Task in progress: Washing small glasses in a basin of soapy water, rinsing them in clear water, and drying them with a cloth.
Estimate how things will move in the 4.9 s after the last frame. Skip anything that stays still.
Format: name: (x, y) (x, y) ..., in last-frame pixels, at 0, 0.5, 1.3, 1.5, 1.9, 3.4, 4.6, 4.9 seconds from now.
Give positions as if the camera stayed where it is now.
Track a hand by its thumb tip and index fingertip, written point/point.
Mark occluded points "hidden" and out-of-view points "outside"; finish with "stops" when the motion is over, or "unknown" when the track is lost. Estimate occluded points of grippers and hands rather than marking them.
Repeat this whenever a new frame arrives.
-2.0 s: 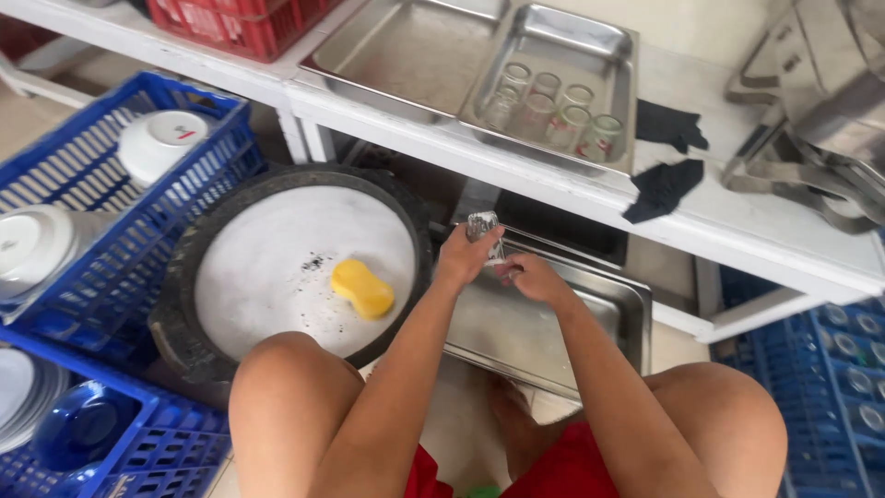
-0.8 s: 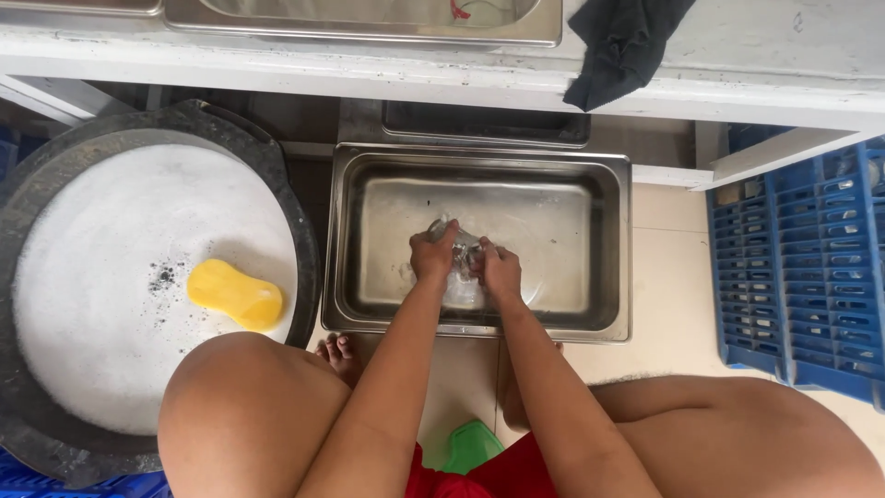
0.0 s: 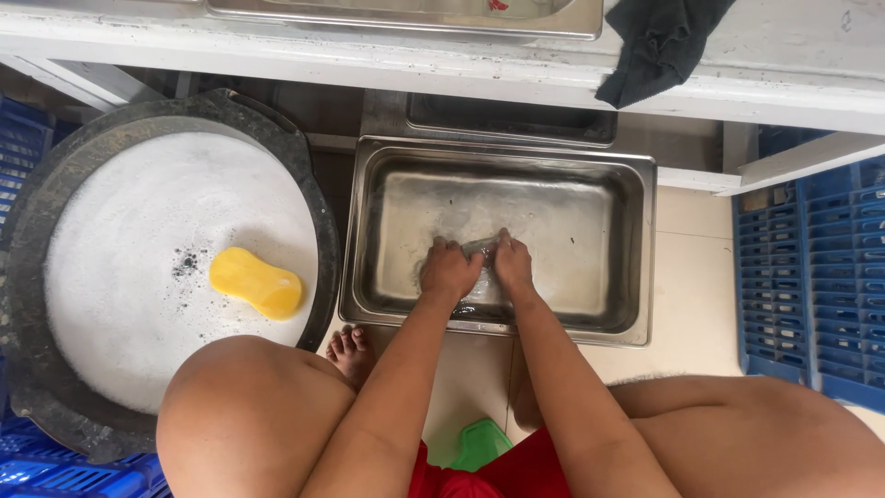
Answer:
small clear ribbed glass: (476, 252) (475, 256) (474, 244) (456, 249) (457, 251) (456, 264) (451, 255) (455, 254)
left hand: (475, 253)/(454, 255) (473, 276)/(466, 248) (485, 254)/(461, 241) (466, 234)/(453, 226) (455, 220)/(461, 229) (461, 222)/(453, 243) (451, 227)/(426, 224) (445, 234)/(428, 244)
right hand: (505, 231)/(496, 245) (484, 231)/(479, 246) (501, 230)/(500, 230) (475, 229)/(470, 240) (497, 212)/(495, 217) (481, 224)/(476, 238) (461, 238)/(446, 237) (445, 274)/(441, 263)

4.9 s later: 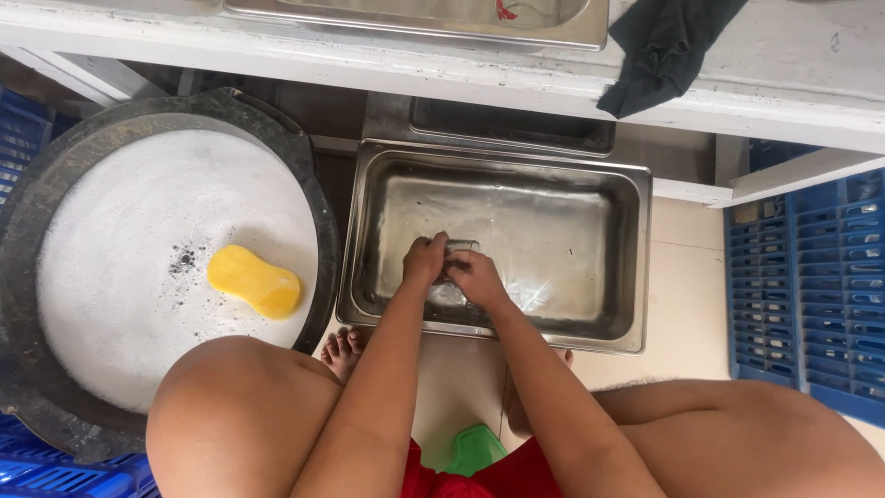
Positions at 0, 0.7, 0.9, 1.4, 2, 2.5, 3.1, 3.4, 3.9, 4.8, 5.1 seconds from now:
left hand: (449, 232)/(431, 242) (473, 246)/(463, 247) (487, 275)/(467, 249) (481, 243)/(446, 231) (473, 223)/(450, 233) (443, 223)/(446, 233) (449, 216)/(449, 225) (449, 210)/(449, 229) (446, 225)/(442, 243) (462, 236)/(455, 262) (461, 235)/(456, 234)
right hand: (448, 273)/(444, 262) (483, 230)/(470, 253) (479, 229)/(473, 232) (483, 232)/(480, 242) (493, 235)/(494, 232) (451, 223)/(441, 231) (463, 243)/(455, 252) (466, 217)/(459, 213) (454, 258)/(452, 256) (446, 252)/(449, 257) (476, 224)/(465, 246)

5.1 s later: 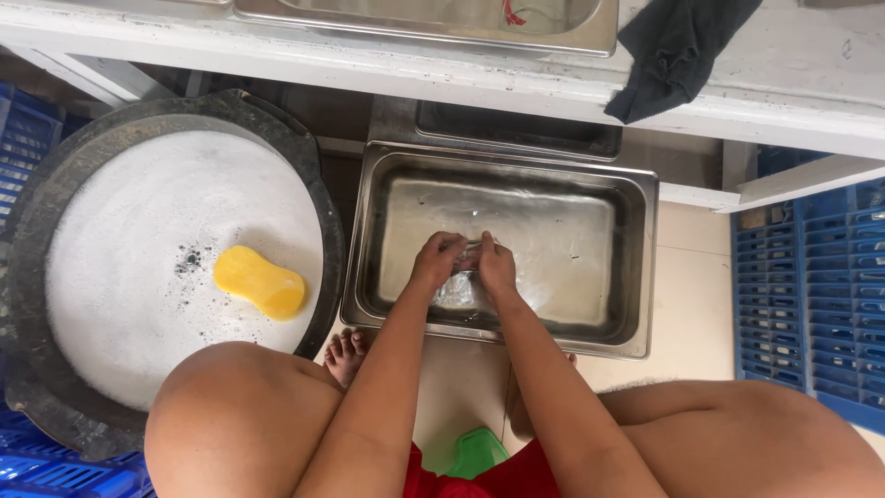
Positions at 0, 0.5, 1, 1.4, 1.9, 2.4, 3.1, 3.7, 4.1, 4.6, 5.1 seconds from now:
left hand: (463, 240)/(458, 239) (451, 248)/(454, 260) (480, 232)/(463, 256) (455, 231)/(452, 248) (447, 235)/(461, 247) (435, 206)/(458, 227) (444, 206)/(440, 222) (457, 206)/(453, 230) (448, 209)/(452, 230) (447, 208)/(452, 228) (444, 214)/(464, 239)
right hand: (478, 230)/(467, 252) (474, 240)/(474, 252) (450, 271)/(463, 247) (459, 250)/(465, 250) (461, 245)/(464, 236) (469, 214)/(464, 243) (490, 216)/(473, 231) (494, 232)/(485, 247) (504, 237)/(518, 248) (488, 219)/(481, 231) (499, 233)/(495, 248)

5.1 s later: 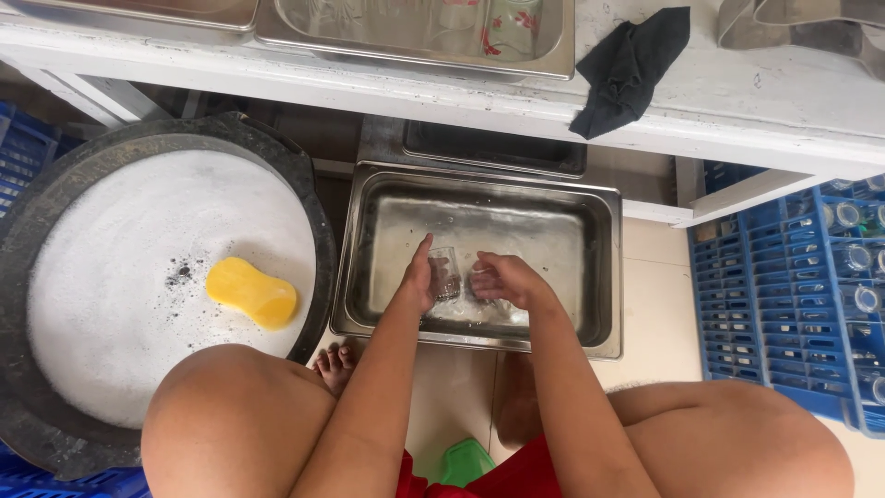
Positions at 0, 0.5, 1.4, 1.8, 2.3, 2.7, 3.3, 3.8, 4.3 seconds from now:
small clear ribbed glass: (444, 273) (452, 271) (468, 186) (488, 176) (490, 178) (486, 176) (487, 176) (484, 175) (473, 187)
left hand: (428, 235)/(446, 259) (451, 228)/(463, 252) (489, 181)/(447, 158) (521, 201)/(482, 132) (517, 206)/(483, 132) (518, 204)/(482, 134) (519, 205)/(482, 134) (519, 202)/(480, 135) (487, 167)/(452, 144)
right hand: (480, 252)/(477, 267) (486, 233)/(488, 237) (492, 223)/(491, 219) (484, 221)/(500, 175) (484, 225)/(496, 181) (483, 228)/(496, 180) (484, 227)/(498, 181) (484, 227)/(497, 179) (485, 217)/(494, 188)

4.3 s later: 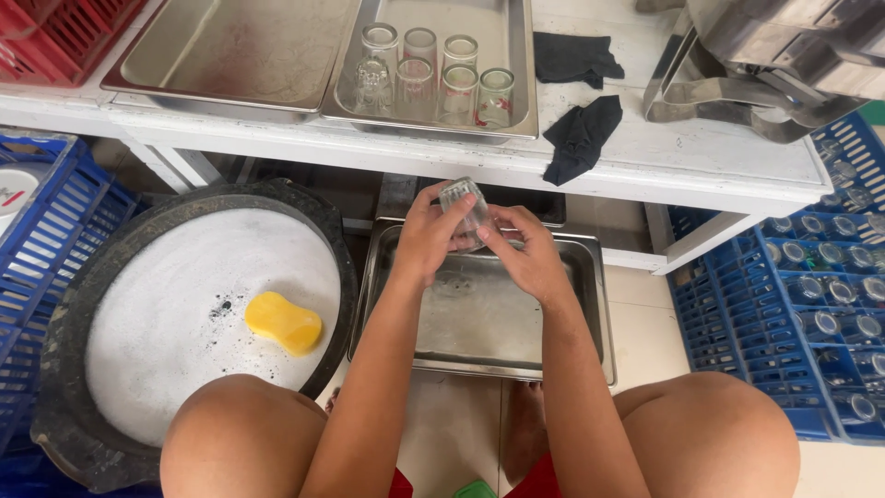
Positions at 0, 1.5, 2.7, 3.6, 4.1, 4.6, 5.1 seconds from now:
small clear ribbed glass: (467, 212) (480, 169) (384, 190) (389, 202) (370, 201) (380, 189) (382, 201)
black cloth: (581, 138) (541, 130) (385, 195) (372, 187) (354, 182) (360, 173) (367, 206)
left hand: (476, 193)/(451, 185) (450, 149)/(482, 174) (341, 157)/(371, 142) (327, 141)/(355, 137) (301, 136)/(355, 136) (279, 147)/(353, 134) (319, 143)/(362, 144)
right hand: (477, 231)/(483, 213) (550, 136)/(547, 125) (439, 304)/(386, 206) (411, 287)/(381, 243) (420, 277)/(378, 232) (407, 288)/(382, 234) (394, 313)/(362, 205)

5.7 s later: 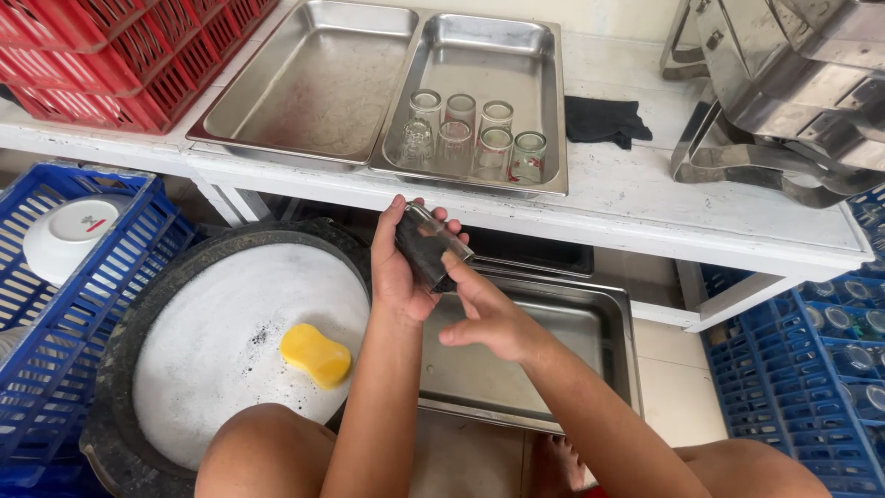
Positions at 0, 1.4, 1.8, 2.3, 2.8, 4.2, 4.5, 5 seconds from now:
small clear ribbed glass: (430, 246) (409, 224) (452, 259) (467, 260) (479, 263) (472, 256) (473, 259) (473, 264)
black cloth: (426, 250) (512, 208) (454, 245) (489, 229) (496, 232) (498, 232) (477, 262) (490, 247)
left hand: (396, 196)/(418, 200) (361, 199)/(394, 191) (414, 210)/(460, 209) (443, 216)/(483, 190) (464, 225)/(488, 191) (456, 226)/(477, 204) (413, 217)/(476, 234) (437, 223)/(485, 207)
right hand: (428, 339)/(422, 237) (521, 225)/(537, 198) (450, 264)/(441, 244) (496, 231)/(492, 173) (501, 239)/(512, 181) (500, 242)/(506, 175) (496, 284)/(452, 270) (488, 247)/(473, 197)

